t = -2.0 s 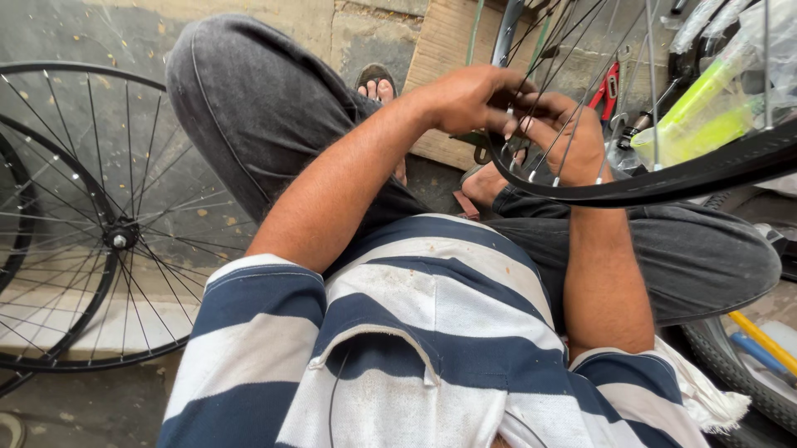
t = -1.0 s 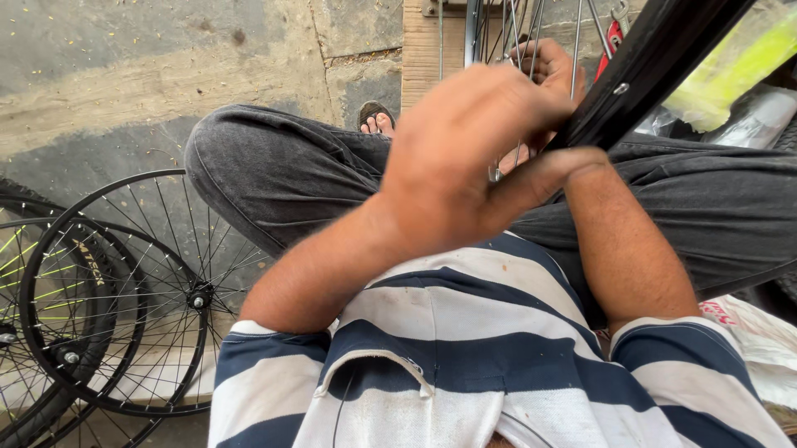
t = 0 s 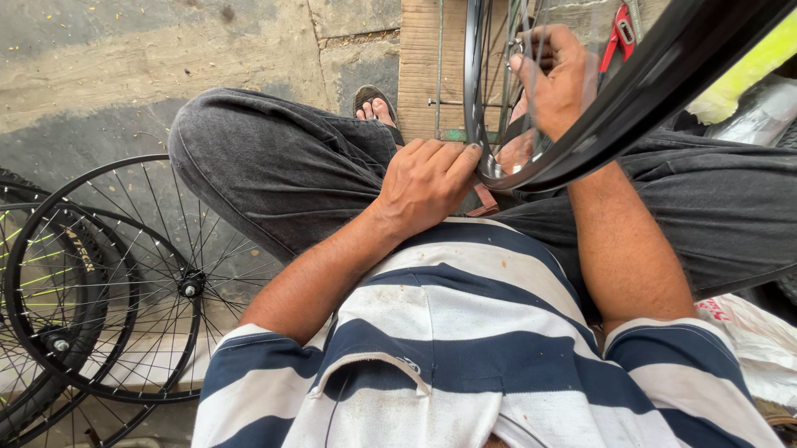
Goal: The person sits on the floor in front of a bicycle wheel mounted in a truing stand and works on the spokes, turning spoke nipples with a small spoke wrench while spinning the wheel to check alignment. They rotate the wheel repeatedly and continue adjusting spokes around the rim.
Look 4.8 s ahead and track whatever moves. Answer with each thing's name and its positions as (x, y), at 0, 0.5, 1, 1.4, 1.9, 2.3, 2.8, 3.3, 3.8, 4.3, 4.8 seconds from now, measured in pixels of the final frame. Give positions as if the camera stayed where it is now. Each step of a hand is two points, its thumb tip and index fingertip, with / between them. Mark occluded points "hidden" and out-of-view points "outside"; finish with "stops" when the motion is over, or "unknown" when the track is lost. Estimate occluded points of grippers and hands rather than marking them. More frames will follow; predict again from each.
black spoked bicycle wheel: (592, 75) (596, 63) (583, 77) (579, 75) (602, 59) (609, 61) (613, 64) (618, 58) (615, 57) (613, 53) (615, 62)
small round metal spoke wrench: (516, 51) (516, 51) (508, 56) (504, 61) (497, 99) (498, 103) (498, 104) (532, 83) (507, 92) (501, 91) (504, 96)
left hand: (478, 172)/(481, 145) (544, 182)/(531, 148) (483, 178)/(485, 152) (487, 169)/(483, 135) (507, 72)/(488, 21) (519, 70)/(497, 18) (521, 72)/(500, 17) (511, 51)/(501, 18) (512, 98)/(500, 76) (512, 92)/(490, 67) (506, 67)/(502, 52)
right hand: (517, 59)/(526, 41) (517, 56)/(529, 36) (515, 58)/(522, 42) (508, 67)/(516, 49) (497, 99)/(495, 79) (496, 101)/(503, 85) (485, 95)/(502, 92) (528, 84)/(527, 67) (507, 104)/(505, 83) (504, 114)/(499, 83) (494, 110)/(507, 90)

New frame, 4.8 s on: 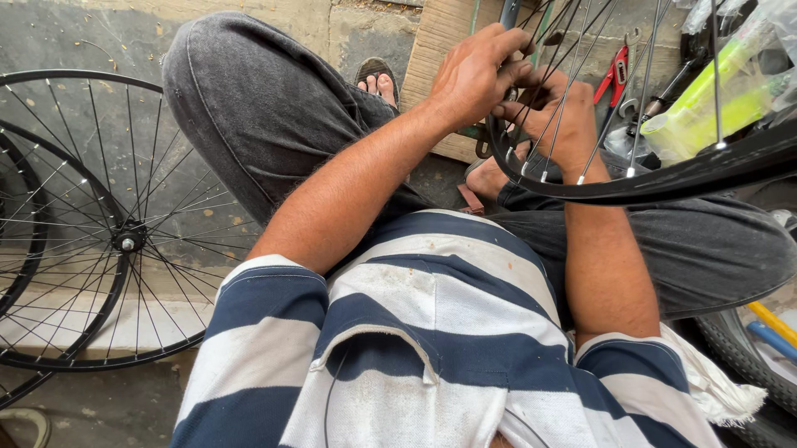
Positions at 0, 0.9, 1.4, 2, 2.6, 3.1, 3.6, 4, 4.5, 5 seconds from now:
black spoked bicycle wheel: (629, 87) (701, 92) (607, 106) (606, 110) (629, 109) (630, 104) (628, 87) (630, 89) (629, 89) (631, 80)
small round metal spoke wrench: (513, 96) (524, 78) (531, 68) (532, 70) (531, 70) (530, 72) (524, 85) (518, 102) (514, 129) (516, 113)
left hand: (525, 66)/(525, 49) (629, 198)/(639, 118) (473, 168)/(477, 147) (478, 170)/(485, 149) (522, 199)/(521, 168) (542, 77)/(537, 66) (538, 47)/outside (552, 63)/(542, 8) (560, 75)/(561, 15) (552, 67)/(543, 1)
right hand: (500, 107)/(517, 90) (527, 67)/(534, 53) (537, 67)/(543, 52) (536, 68)/(543, 56) (536, 68)/(541, 57) (528, 72)/(534, 63) (527, 84)/(525, 71) (520, 102)/(520, 84) (527, 137)/(509, 109) (523, 121)/(526, 104)

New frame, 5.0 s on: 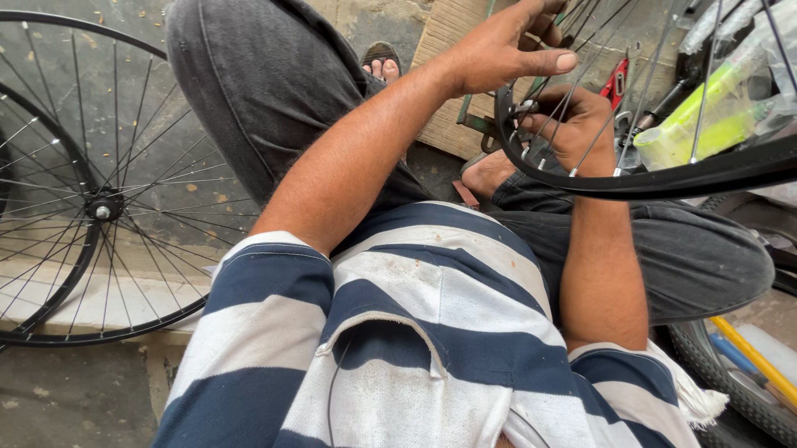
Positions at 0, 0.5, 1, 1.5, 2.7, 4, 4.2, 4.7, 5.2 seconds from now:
black spoked bicycle wheel: (641, 87) (641, 91) (635, 93) (632, 87) (640, 96) (651, 51) (613, 64) (606, 109) (609, 114)
small round metal spoke wrench: (524, 109) (521, 100) (524, 96) (513, 96) (545, 87) hidden hidden (559, 65) (558, 67)
left hand: (567, 66)/outside (549, 54)/(553, 44) (522, 107)/(527, 81) (509, 98)/(515, 46) (547, 76)/(544, 58) (645, 145)/(646, 101) (575, 185)/(580, 159) (474, 173)/(491, 149) (477, 177)/(491, 150)
right hand: (530, 118)/(535, 102) (522, 96)/(530, 81) (526, 110)/(536, 84) (527, 113)/(533, 72) (546, 95)/(545, 72) (524, 72)/(537, 71) (544, 71)/(545, 69) (552, 77)/(565, 64) (553, 77)/(573, 58)

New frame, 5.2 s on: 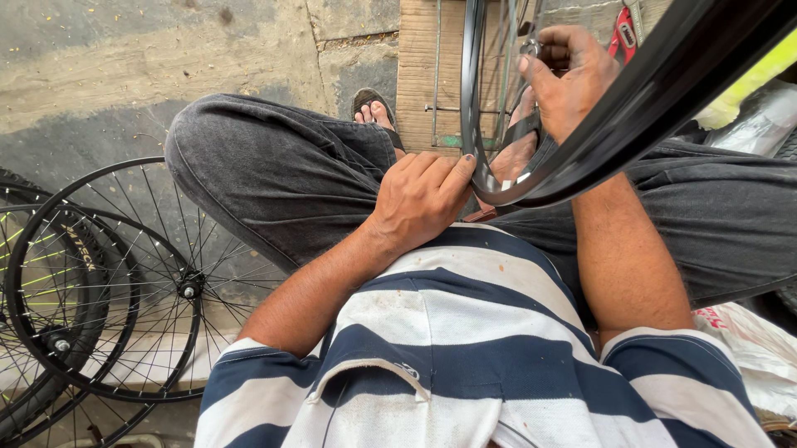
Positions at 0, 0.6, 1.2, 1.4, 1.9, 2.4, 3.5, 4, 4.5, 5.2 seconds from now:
black spoked bicycle wheel: (592, 81) (595, 79) (598, 78) (596, 64) (596, 64) (596, 64) outside (607, 56) stops
small round metal spoke wrench: (529, 51) (529, 45) (529, 48) (535, 49) (502, 95) hidden hidden (494, 91) (494, 91) hidden
left hand: (469, 186)/(470, 158) (538, 227)/(515, 169) (454, 178)/(450, 156) (440, 160)/(433, 147) (425, 115)/(422, 99) (426, 98)/(423, 90) outside (386, 70)/(403, 78) (406, 74)/(415, 83) (409, 78)/(416, 86)
right hand: (526, 63)/(542, 36) (519, 55)/(539, 35) (524, 57)/(541, 39) (528, 58)/(545, 42) (501, 84)/(508, 77) (504, 106)/(500, 103) outside unknown

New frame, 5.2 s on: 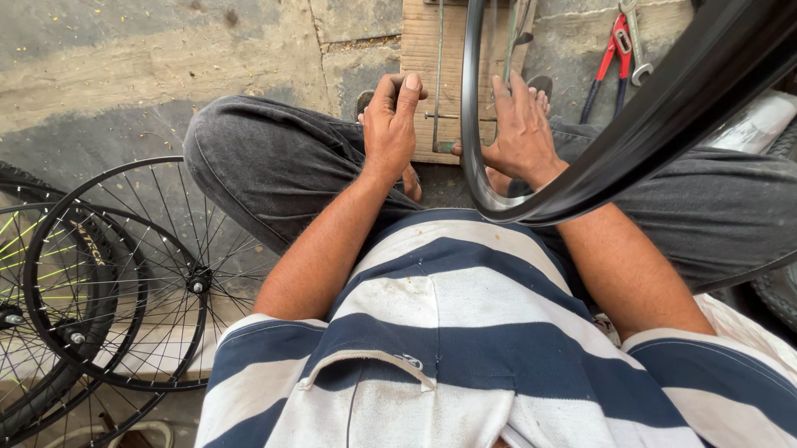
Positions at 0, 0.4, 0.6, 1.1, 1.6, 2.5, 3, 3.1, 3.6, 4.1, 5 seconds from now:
black spoked bicycle wheel: (598, 87) (598, 87) (598, 87) (598, 87) (598, 87) outside outside outside outside outside (595, 82)
left hand: (413, 80)/(420, 87) (417, 81)/(424, 90) (417, 81)/(424, 88) (423, 71)/(425, 81) (448, 73)/(454, 48) (582, 157)/(572, 98) (582, 207)/(537, 116) (584, 213)/(538, 122) (607, 223)/(555, 118) (601, 219)/(549, 116) (447, 117)/(449, 99)
right hand: (454, 152)/(502, 77) (452, 153)/(501, 80) (452, 154)/(500, 79) (463, 139)/(501, 70) (455, 133)/(504, 56) (574, 10)/outside outside outside outside outside (516, 85)/(527, 71)

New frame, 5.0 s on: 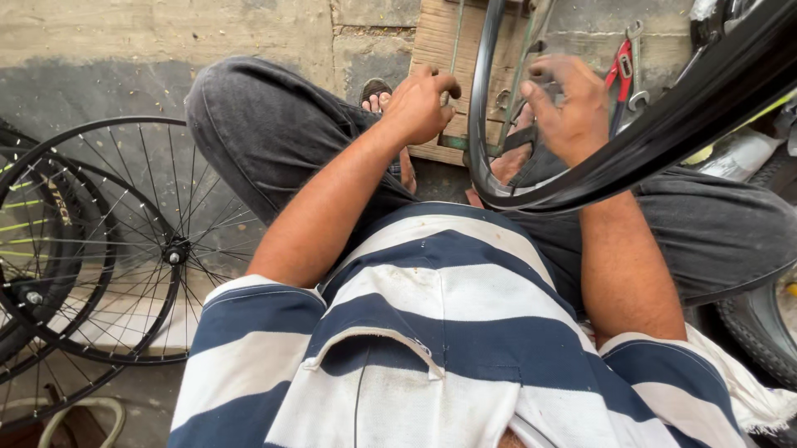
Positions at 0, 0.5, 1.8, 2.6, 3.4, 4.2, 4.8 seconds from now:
left hand: (453, 110)/(458, 92) (464, 117)/(454, 108) stops
right hand: (528, 84)/(539, 71) (524, 87)/(533, 72) (525, 82)/(536, 65) (531, 137)/(518, 111) (473, 192)/(497, 163) (474, 188)/(494, 166) (509, 208)/(532, 185)

